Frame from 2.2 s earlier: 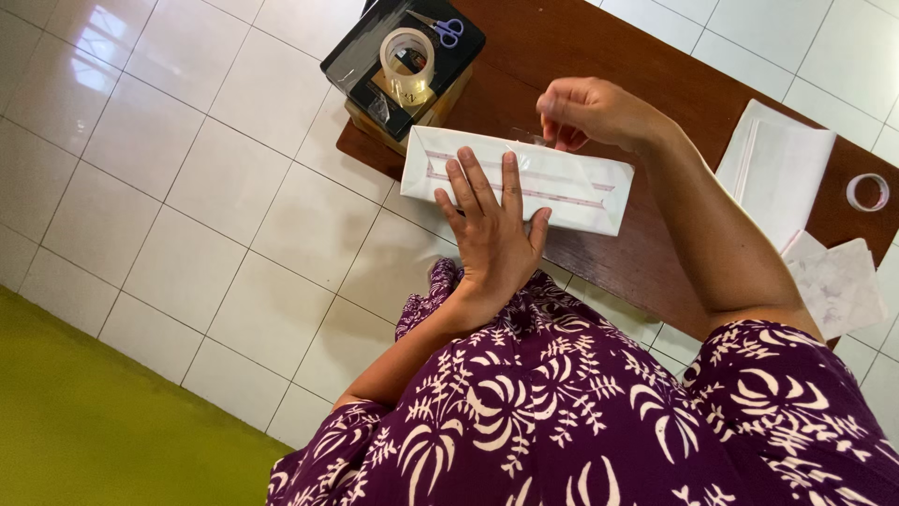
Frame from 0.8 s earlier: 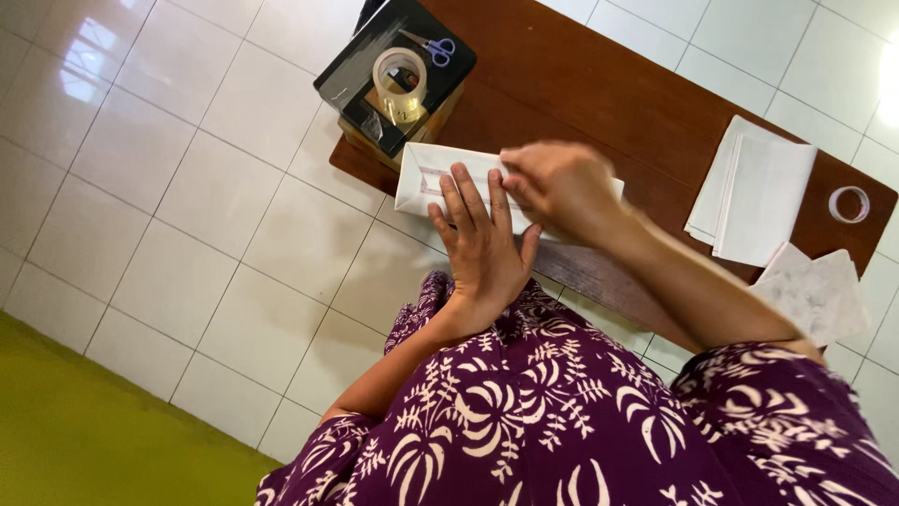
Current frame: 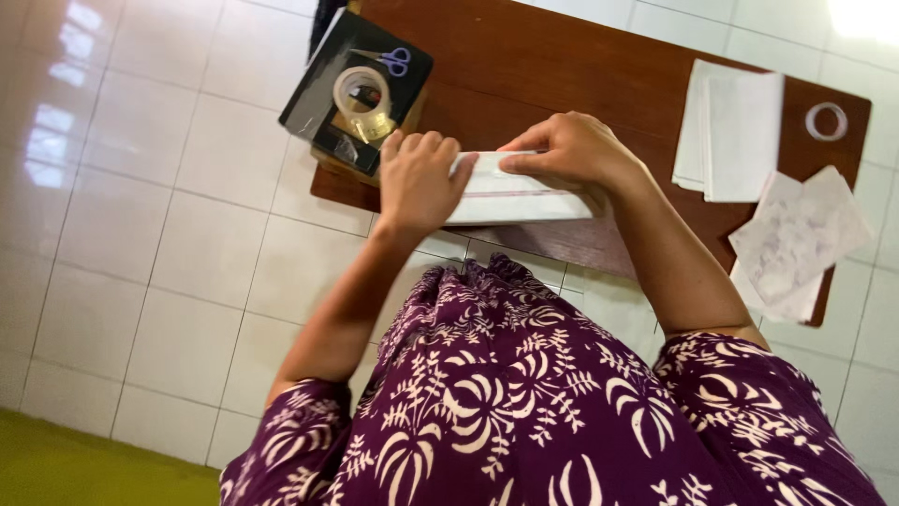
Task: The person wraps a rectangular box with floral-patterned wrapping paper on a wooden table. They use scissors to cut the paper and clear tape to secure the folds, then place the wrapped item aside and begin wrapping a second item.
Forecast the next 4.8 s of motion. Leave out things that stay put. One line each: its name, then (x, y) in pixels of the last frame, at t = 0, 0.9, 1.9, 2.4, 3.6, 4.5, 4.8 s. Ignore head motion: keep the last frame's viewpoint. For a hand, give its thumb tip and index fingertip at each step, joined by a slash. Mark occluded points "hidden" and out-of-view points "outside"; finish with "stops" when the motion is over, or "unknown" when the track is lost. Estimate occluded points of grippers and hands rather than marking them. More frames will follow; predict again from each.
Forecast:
box wrapped in white paper: (492, 187) (637, 177) (577, 165) (569, 159) (519, 149) (365, 309) (328, 344)
left hand: (476, 154)/(455, 158) (473, 209)/(476, 208) (530, 234)/(531, 203) (498, 201)/(487, 168) (466, 239)/(451, 228) (371, 340)/(349, 373) (357, 353)/(358, 395)
right hand: (506, 168)/(511, 154) (688, 248)/(691, 243) (546, 237)/(575, 216) (591, 234)/(635, 224) (561, 244)/(563, 231) (463, 282)/(468, 277) (423, 285)/(442, 259)

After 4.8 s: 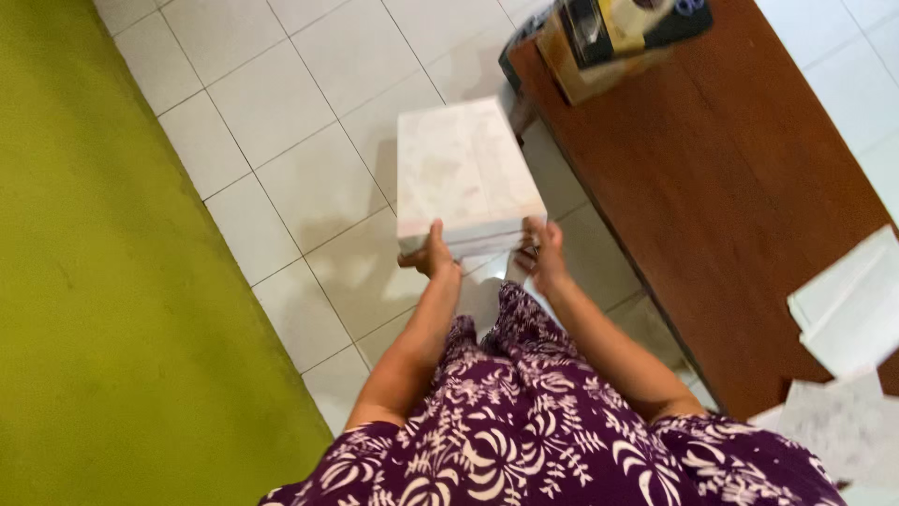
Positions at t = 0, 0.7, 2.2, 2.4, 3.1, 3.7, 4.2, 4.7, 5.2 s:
box wrapped in white paper: (465, 177) (411, 162) outside stops
wide roll of clear tape: (635, 11) (635, 11) (635, 11) (635, 11) (640, 52) (632, 66) (636, 64) (641, 59) (709, 73)
left hand: (437, 216)/(397, 248) (426, 233)/(398, 257) (589, 146)/(579, 86) (604, 99)/(604, 62) (607, 86)/(604, 67) (605, 83)/(597, 85) (594, 76)/(591, 77) (615, 76)/(613, 77) (688, 61)/(693, 55)
right hand: (533, 217)/(549, 219) (471, 225)/(498, 232) (612, 139)/(667, 99) (640, 110)/(681, 72) (627, 80)/(634, 50) (616, 95)/(614, 77) (621, 91)/(622, 74) (619, 91)/(622, 77) (722, 77)/(718, 63)

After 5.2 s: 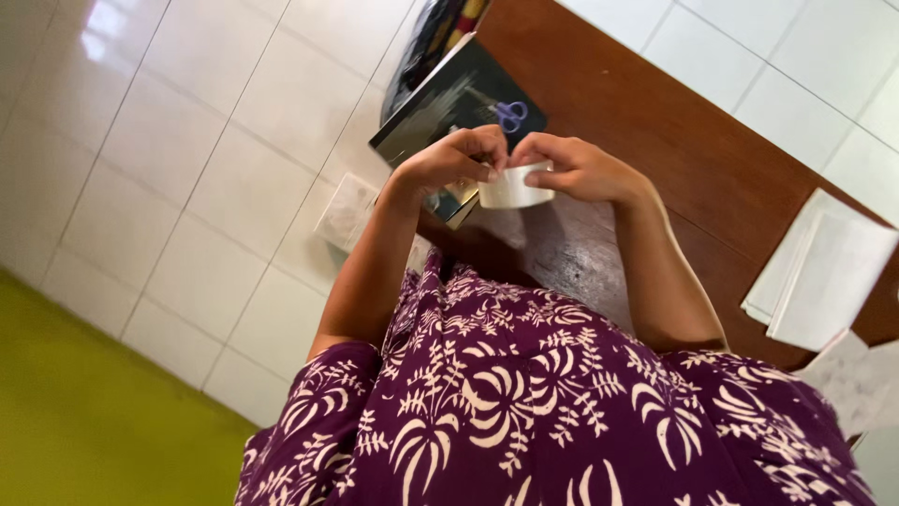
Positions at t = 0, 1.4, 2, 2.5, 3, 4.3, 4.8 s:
wide roll of clear tape: (515, 184) outside outside outside outside outside outside
left hand: (491, 181)/(492, 173) (823, 486)/(835, 448) (819, 487)/(835, 456) (801, 465)/(810, 429) (782, 438)/(793, 405) (717, 403)/(721, 377) (710, 395)/(705, 367)
right hand: (529, 183)/(519, 168) (882, 475)/outside (882, 483)/outside (889, 449)/(888, 454) (847, 413)/(876, 427) (773, 384)/(779, 386) (770, 380)/(785, 365)

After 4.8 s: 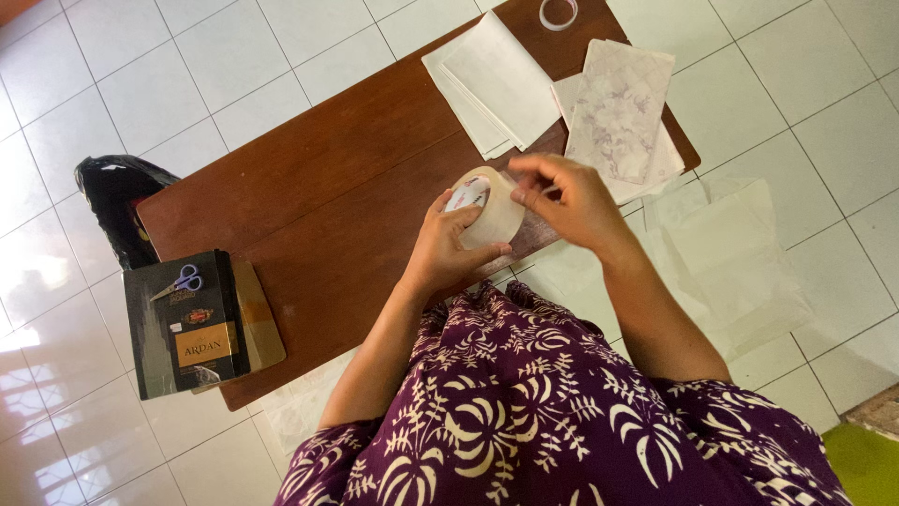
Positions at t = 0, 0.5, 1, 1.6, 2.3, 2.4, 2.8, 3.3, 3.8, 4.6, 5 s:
wide roll of clear tape: (485, 207) (470, 209) (424, 224) (295, 233) (235, 156) (233, 150) (208, 174) (185, 181) stops
left hand: (506, 250)/(490, 232) (497, 248)/(483, 225) (468, 245)/(445, 238) (364, 243)/(346, 238) (300, 180)/(277, 166) (288, 175)/(270, 160) (261, 192)/(246, 180) (281, 172)/(239, 154) (391, 173)/(362, 124) (563, 216)/(564, 167) (592, 169)/(601, 123)
right hand: (515, 195)/(514, 172) (502, 190)/(506, 189) (452, 198)/(450, 196) (336, 193)/(341, 175) (289, 137)/(297, 141) (288, 132)/(290, 137) (276, 160)/(262, 134) (300, 143)/(286, 103) (421, 159)/(427, 115) (588, 226)/(615, 188) (612, 172)/(644, 133)

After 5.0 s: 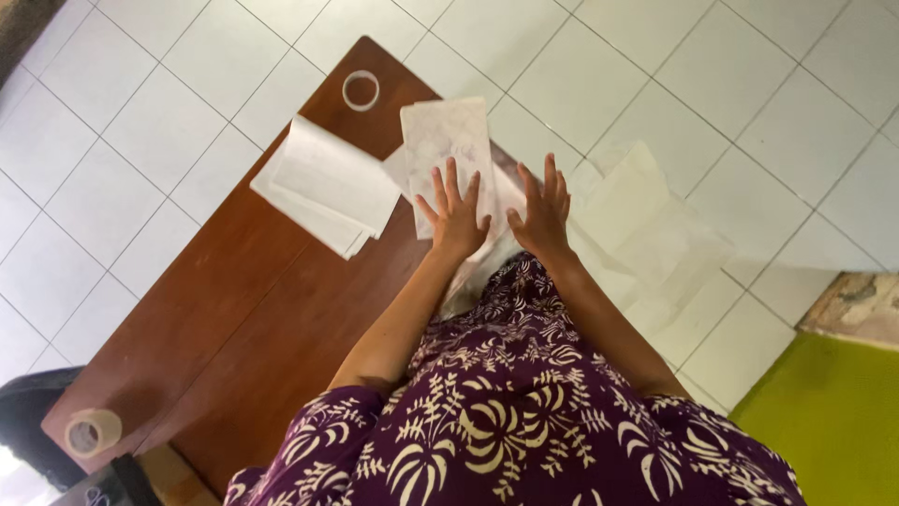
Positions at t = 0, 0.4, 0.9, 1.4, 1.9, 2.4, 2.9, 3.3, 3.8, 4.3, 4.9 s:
pink floral wrapping paper sheet: hidden hidden hidden hidden hidden (434, 113) (434, 113) (438, 144) (475, 117) (480, 98) (375, 218)
pink floral wrapping paper sheet: hidden hidden hidden hidden hidden hidden hidden hidden hidden (454, 75) (347, 184)
left hand: (489, 221)/(475, 175) (523, 168)/(519, 141) (545, 145)/(528, 126) (551, 128)/(524, 116) (517, 121)/(495, 115) (486, 149)/(476, 153) (461, 140)/(457, 146) (469, 148)/(446, 148) (473, 119)/(464, 128) (479, 117)/(472, 115) (399, 236)/(388, 230)
right hand: (509, 215)/(520, 168) (523, 164)/(522, 125) (556, 143)/(546, 111) (554, 127)/(543, 100) (524, 110)/(501, 95) (475, 115)/(460, 126) (486, 134)/(469, 139) (442, 130)/(428, 126) (467, 118)/(451, 122) (465, 109)/(447, 102) (373, 186)/(347, 182)

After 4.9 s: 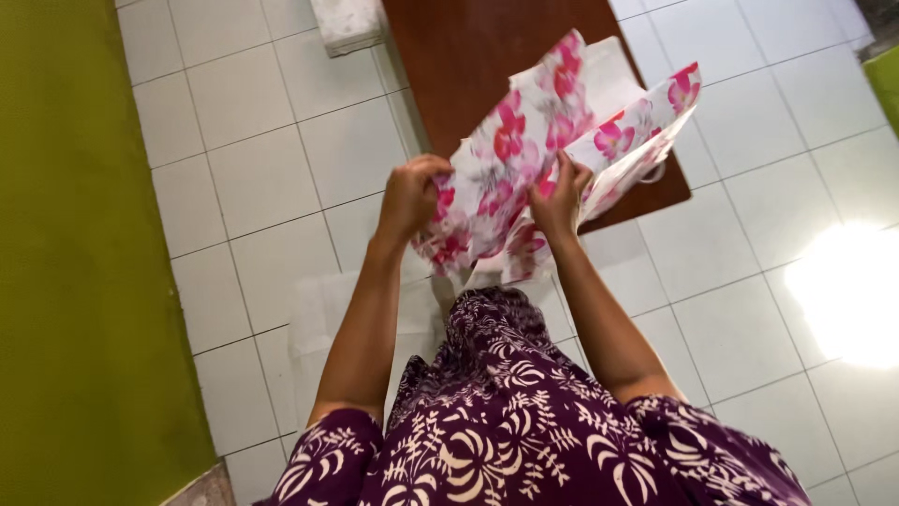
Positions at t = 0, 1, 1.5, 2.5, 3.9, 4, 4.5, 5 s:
pink floral wrapping paper sheet: (499, 162) outside outside outside outside outside outside (583, 150)
pink floral wrapping paper sheet: (625, 148) outside stops
white paper scrap: hidden (433, 223) (450, 141) (476, 44) (408, 134) (394, 141) (405, 150) (458, 264)
left hand: (431, 179)/(452, 168) outside (330, 51)/(325, 35) outside/(395, 8) outside outside (430, 19)/(438, 20) (514, 218)/(518, 220)
right hand: (530, 185)/(561, 150) (480, 157)/(469, 156) (471, 49)/(480, 13) (403, 103)/(408, 55) (397, 49)/(415, 38) (398, 50)/(418, 42) (437, 94)/(445, 96) (487, 262)/(491, 266)

